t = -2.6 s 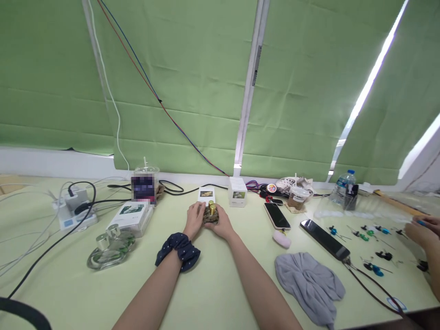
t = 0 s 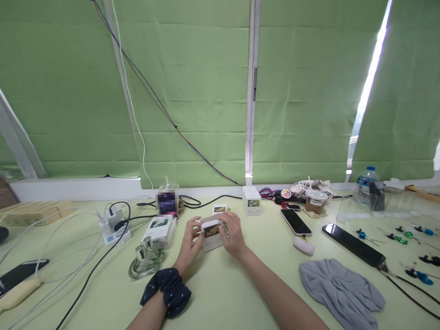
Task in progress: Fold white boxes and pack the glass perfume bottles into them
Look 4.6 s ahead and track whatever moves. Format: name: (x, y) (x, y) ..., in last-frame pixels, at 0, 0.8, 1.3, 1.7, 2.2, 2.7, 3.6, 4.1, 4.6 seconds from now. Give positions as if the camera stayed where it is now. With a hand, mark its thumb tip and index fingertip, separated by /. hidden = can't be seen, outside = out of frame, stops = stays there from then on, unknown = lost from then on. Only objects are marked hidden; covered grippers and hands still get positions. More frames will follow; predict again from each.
gold-capped glass perfume bottle: (229, 225) (228, 228) (228, 228) (228, 228) (228, 228) (232, 226) (211, 213) (208, 221) (209, 224)
left hand: (203, 232)/(201, 228) (205, 230)/(204, 222) stops
right hand: (222, 227)/(216, 219) (218, 232)/(221, 221) (218, 234)/(220, 224) (217, 234)/(220, 225) (231, 225)/(233, 214) (233, 229)/(233, 218) (215, 215)/(220, 205) (212, 224)/(212, 218) (214, 225)/(211, 227)

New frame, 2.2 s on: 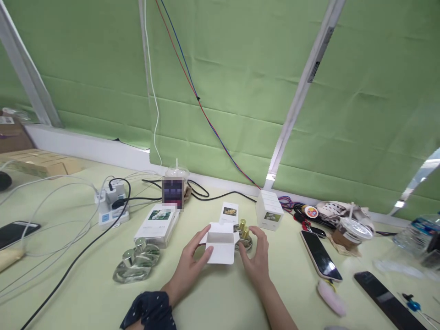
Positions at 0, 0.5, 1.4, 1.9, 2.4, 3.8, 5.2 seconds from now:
gold-capped glass perfume bottle: (243, 243) (245, 243) (226, 229) (219, 237) (220, 241) hidden hidden
left hand: (212, 247)/(211, 226) (212, 247)/(210, 226) (215, 247)/(213, 224) (215, 245)/(214, 229) (214, 244)/(214, 229) (220, 259)/(221, 241) (216, 248)/(218, 233)
right hand: (245, 243)/(250, 230) (244, 245)/(248, 232) (231, 232)/(239, 220) (224, 242)/(226, 233) (226, 244)/(222, 245) (232, 252)/(228, 242) (230, 230)/(231, 234)

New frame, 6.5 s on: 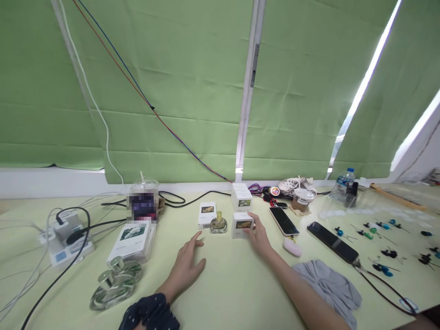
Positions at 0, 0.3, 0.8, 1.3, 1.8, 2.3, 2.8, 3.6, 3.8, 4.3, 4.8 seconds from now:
white box with yellow picture: (242, 225) (244, 216) (244, 210) stops
white box with yellow picture: (207, 214) (207, 214) (207, 214) (207, 214) (207, 214) (195, 224) (197, 233) (198, 235) (198, 236) (200, 240) (203, 240)
left hand: (200, 259)/(201, 233) (200, 257)/(201, 233) (201, 248)/(197, 228) (202, 236)/(204, 219) (200, 235)/(202, 224) (193, 231)/(190, 225) (193, 241)/(186, 225) (194, 240)/(187, 218) (190, 232)/(184, 215) (186, 227)/(183, 230) (193, 233)/(192, 227)
right hand: (247, 228)/(248, 215) (249, 218)/(250, 206) (248, 213)/(249, 200) (250, 216)/(255, 199) (242, 222)/(244, 214) (219, 233)/(224, 210) (224, 228)/(229, 213) (209, 246)/(208, 235) (209, 249)/(209, 232) (210, 253)/(208, 233) (211, 251)/(210, 236)

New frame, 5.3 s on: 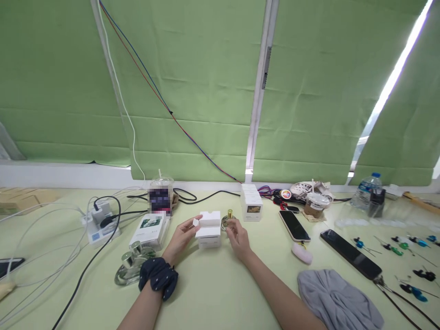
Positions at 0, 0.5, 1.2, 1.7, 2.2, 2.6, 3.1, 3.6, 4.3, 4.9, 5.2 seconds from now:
gold-capped glass perfume bottle: (228, 222) (228, 223) (218, 205) (208, 220) (208, 222) (208, 221) hidden hidden hidden hidden hidden
left hand: (200, 226)/(202, 217) (199, 226)/(202, 216) (199, 227)/(202, 217) (199, 228)/(202, 219) (201, 242)/(200, 210) (211, 238)/(209, 231) (211, 237)/(210, 230) (211, 236)/(211, 228) (211, 235)/(202, 218) (207, 231)/(204, 225) (208, 228)/(205, 224)
right hand: (227, 229)/(227, 222) (230, 228)/(229, 210) (221, 211)/(232, 196) (210, 226)/(212, 210) (211, 227)/(212, 211) (212, 227)/(209, 214) (212, 226)/(210, 224) (217, 224)/(213, 227) (216, 228)/(212, 217) (215, 227)/(213, 224) (216, 217)/(214, 215)

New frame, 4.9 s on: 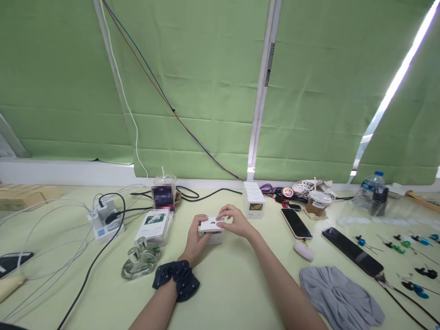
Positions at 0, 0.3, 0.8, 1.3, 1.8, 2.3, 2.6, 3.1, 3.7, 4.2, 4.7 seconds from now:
white box with yellow picture: (212, 229) (212, 230) (212, 229) (212, 227) (213, 226) (213, 227) (214, 227) (214, 227) (212, 227) (225, 227) (257, 222)
left hand: (210, 228)/(207, 222) (211, 225)/(208, 221) (212, 224)/(209, 220) (213, 223)/(209, 218) (213, 222)/(208, 216) (212, 223)/(208, 216) (213, 223)/(207, 216) (212, 224)/(206, 213) (210, 224)/(208, 217) (221, 233)/(214, 212) (225, 242)/(222, 221)
right hand: (218, 224)/(216, 221) (220, 214)/(216, 212) (218, 213)/(217, 216) (218, 214)/(217, 212) (218, 212)/(215, 214) (218, 214)/(217, 214) (219, 214)/(217, 214) (218, 214)/(218, 214) (219, 219)/(217, 218) (226, 234)/(230, 217) (259, 226)/(261, 211)

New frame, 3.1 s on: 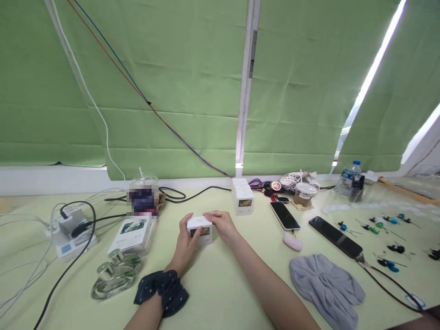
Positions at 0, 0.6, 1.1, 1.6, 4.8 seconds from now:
white box with yellow picture: (200, 231) (198, 230) (213, 228) (246, 220) (246, 211)
white box with green picture: (131, 233) (131, 233) (131, 233) (131, 233) (161, 228)
silver-capped glass perfume bottle: (111, 284) (111, 284) (111, 284) (111, 284) (155, 274)
silver-capped glass perfume bottle: (122, 267) (122, 267) (122, 267) (122, 267) (157, 256)
left hand: (198, 227)/(192, 215) (196, 227)/(194, 220) (209, 236)/(200, 214) (213, 244)/(210, 222) (152, 239)/(152, 227)
right hand: (204, 216)/(204, 216) (206, 221)/(203, 220) (213, 236)/(217, 218) (248, 223)/(249, 208) (165, 237)/(165, 227)

